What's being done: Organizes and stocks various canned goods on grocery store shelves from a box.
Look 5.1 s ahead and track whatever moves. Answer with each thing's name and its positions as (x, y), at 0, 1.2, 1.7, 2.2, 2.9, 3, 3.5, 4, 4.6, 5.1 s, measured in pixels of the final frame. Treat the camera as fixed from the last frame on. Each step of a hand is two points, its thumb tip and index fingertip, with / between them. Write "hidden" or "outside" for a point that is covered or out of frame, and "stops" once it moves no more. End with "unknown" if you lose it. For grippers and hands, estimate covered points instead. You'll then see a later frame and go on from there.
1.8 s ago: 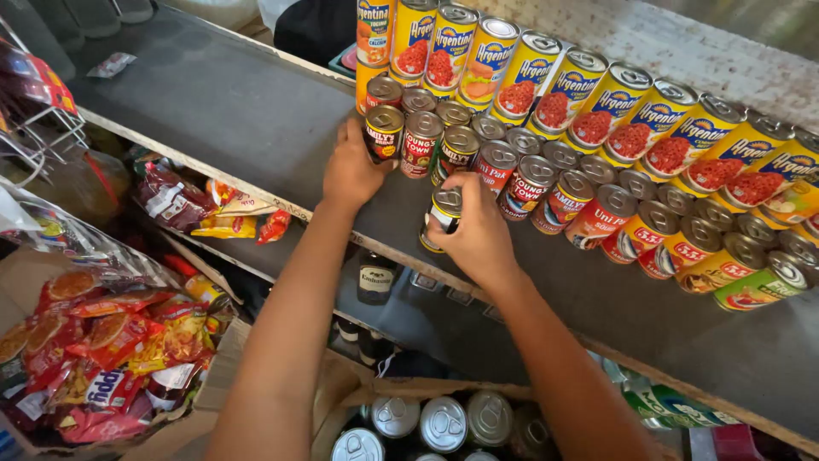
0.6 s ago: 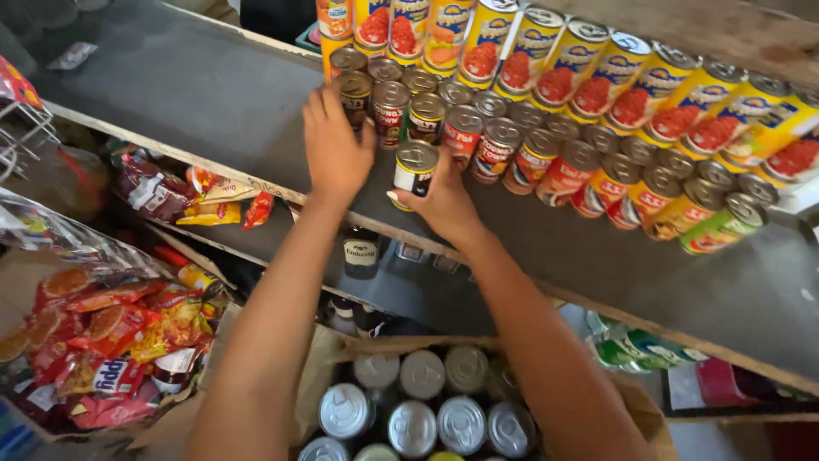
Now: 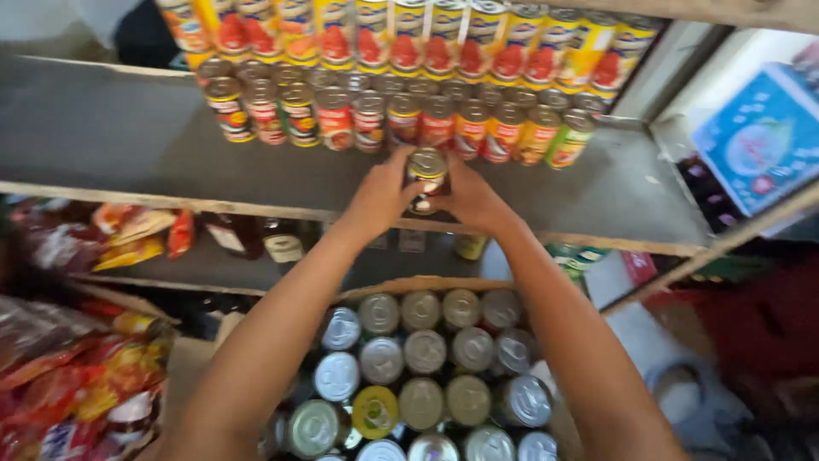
black and yellow Family's sardine can: (426, 178) (563, 164) (565, 154) (565, 151) (557, 159) stops
green Young's Town sardine can: hidden hidden hidden hidden outside outside outside (500, 71) (467, 176) (469, 183)
green Young's Town sardine can: hidden hidden hidden hidden outside outside outside (540, 49) (501, 198) (509, 196)
left hand: (424, 185)/(414, 147) (549, 214)/(545, 173) (550, 217)/(545, 165) (550, 194)/(560, 150) outside outside outside (522, 134)/(515, 46) (478, 202)/(470, 132) (473, 215)/(453, 172)
right hand: (421, 206)/(431, 143) (556, 189)/(580, 181) (563, 185)/(578, 174) (563, 183)/(577, 171) outside outside outside unknown

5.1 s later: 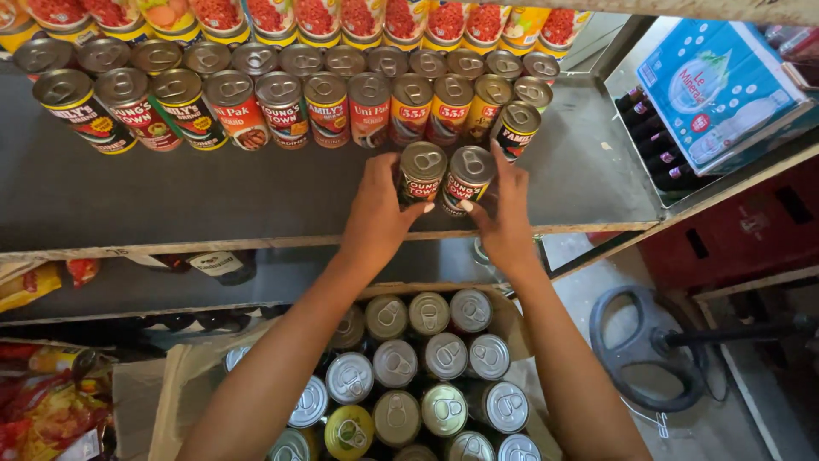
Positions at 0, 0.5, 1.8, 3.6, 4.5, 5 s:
green Young's Town sardine can: (421, 174) (422, 171) (443, 134) stops
green Young's Town sardine can: (467, 179) (467, 174) (483, 138) stops
left hand: (429, 206)/(400, 159) (419, 203)/(400, 174) (436, 164)/(421, 154) outside outside outside
right hand: (466, 208)/(497, 148) (467, 200)/(494, 164) (476, 170)/(485, 168) outside outside outside

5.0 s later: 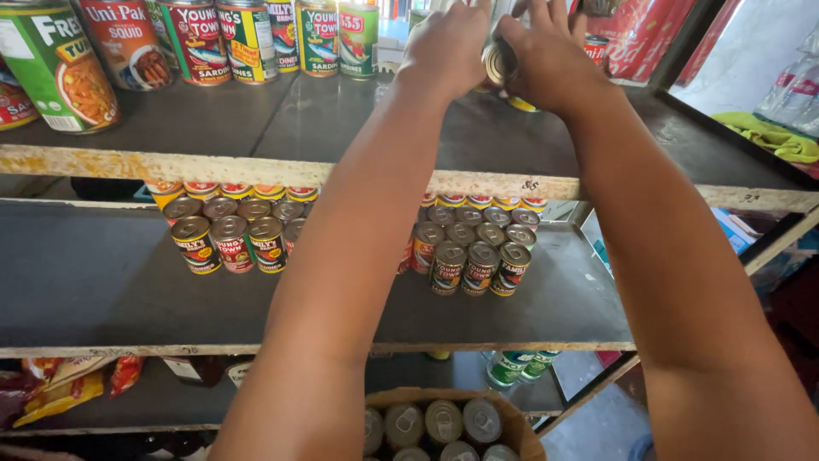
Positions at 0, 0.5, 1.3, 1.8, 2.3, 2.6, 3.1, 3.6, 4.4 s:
green Young's Town sardine can: hidden hidden (370, 305) (374, 300) (378, 298) (380, 297) (382, 291) (381, 291) (378, 274)
red and yellow 555 sardine can: (502, 61) (566, 111) (437, 297) (430, 297) (422, 304) (421, 295) (415, 286) (413, 284) (411, 276)
right hand: (510, 87)/(509, 31) (602, 168)/(628, 115) (463, 318)/(431, 307) (419, 333)/(420, 297) (415, 332)/(435, 287) (425, 322)/(444, 302) (423, 323)/(430, 304) (419, 329)/(416, 304) (415, 335)/(407, 295)

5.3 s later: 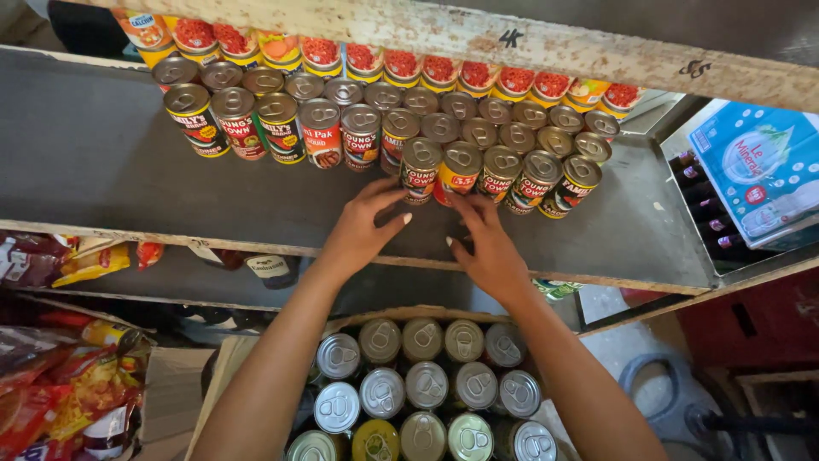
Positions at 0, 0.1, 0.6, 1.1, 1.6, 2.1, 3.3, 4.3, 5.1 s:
green Young's Town sardine can: (420, 169) (420, 171) hidden hidden hidden (404, 181) stops
red Young's Town sardine can: hidden hidden hidden hidden outside hidden hidden (340, 208) (337, 203)
green Young's Town sardine can: hidden hidden hidden hidden outside outside hidden (377, 220) (382, 206)
left hand: (407, 220)/(405, 190) (407, 221)/(406, 190) (463, 189)/(460, 135) (471, 190)/(469, 159) (436, 63)/outside outside (229, 78)/(77, 23) (356, 243)/(314, 180) (344, 235)/(313, 198)
right hand: (453, 246)/(452, 195) (454, 245)/(455, 192) (465, 232)/(477, 198) (461, 240)/(464, 202) (520, 192)/(517, 152) outside (459, 242)/(451, 155) (386, 226)/(363, 182) (390, 229)/(413, 206)

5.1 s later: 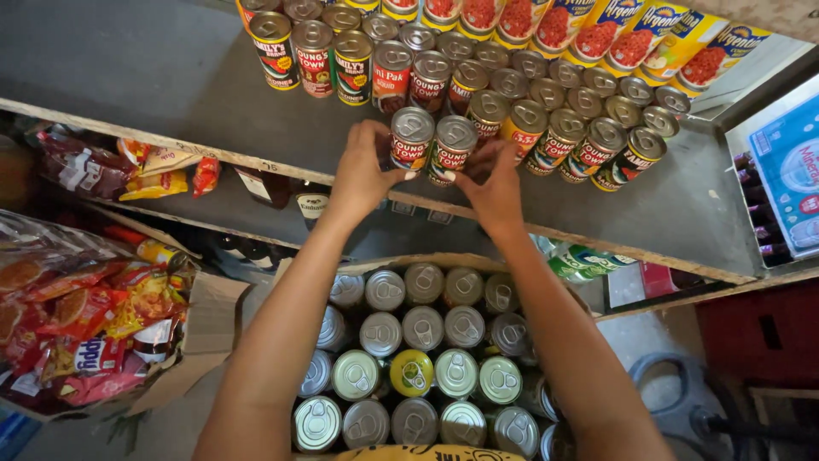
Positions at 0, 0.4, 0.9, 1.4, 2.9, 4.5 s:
red Young's Town sardine can: (409, 140) (409, 130) (408, 121) (409, 111) (407, 93) (407, 93)
green Young's Town sardine can: (449, 150) (448, 142) (448, 128) (448, 114) stops
left hand: (411, 174)/(387, 132) (408, 166)/(382, 148) (403, 157)/(388, 141) (407, 161)/(401, 135) outside (373, 28)/outside
right hand: (452, 175)/(479, 153) (452, 173)/(463, 168) (450, 177)/(457, 155) (444, 188)/(448, 141) outside (634, 70)/outside

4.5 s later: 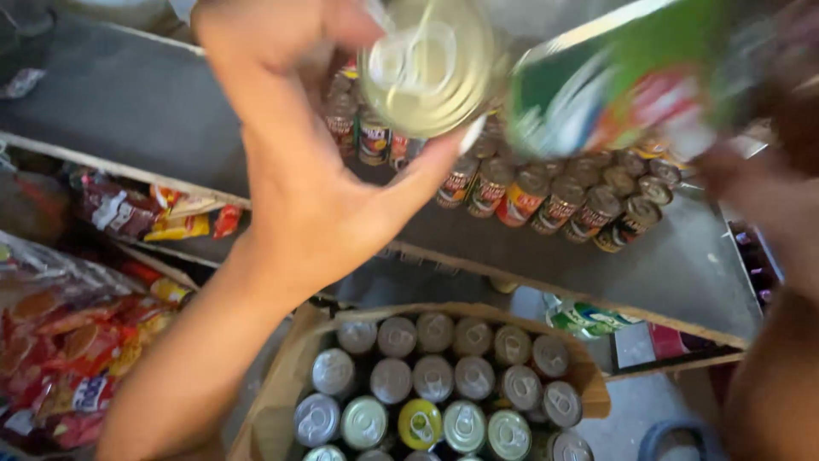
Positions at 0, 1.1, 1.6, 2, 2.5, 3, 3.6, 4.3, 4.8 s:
green Young's Town sardine can: (429, 64) (366, 180) (369, 165) (367, 151) (358, 138) (362, 137) (360, 148) (363, 156) (365, 162)
green 555 sardine can: (614, 87) (403, 188) (402, 177) (399, 174) (393, 157) (399, 156) (394, 157) stops
left hand: (427, 134)/(345, 39) (365, 209)/(346, 164) (365, 194)/(351, 152) (382, 198)/(371, 153) (387, 182)/(393, 150) (398, 180)/(399, 146) (363, 171)/(340, 144) (364, 65)/(358, 3) outside
right hand: (614, 168)/(669, 65) (404, 212)/(421, 190) (404, 218)/(408, 190) (411, 212)/(418, 177) (417, 215)/(420, 203) (416, 216)/(414, 194) (410, 221)/(396, 182) (434, 236)/(418, 208) outside

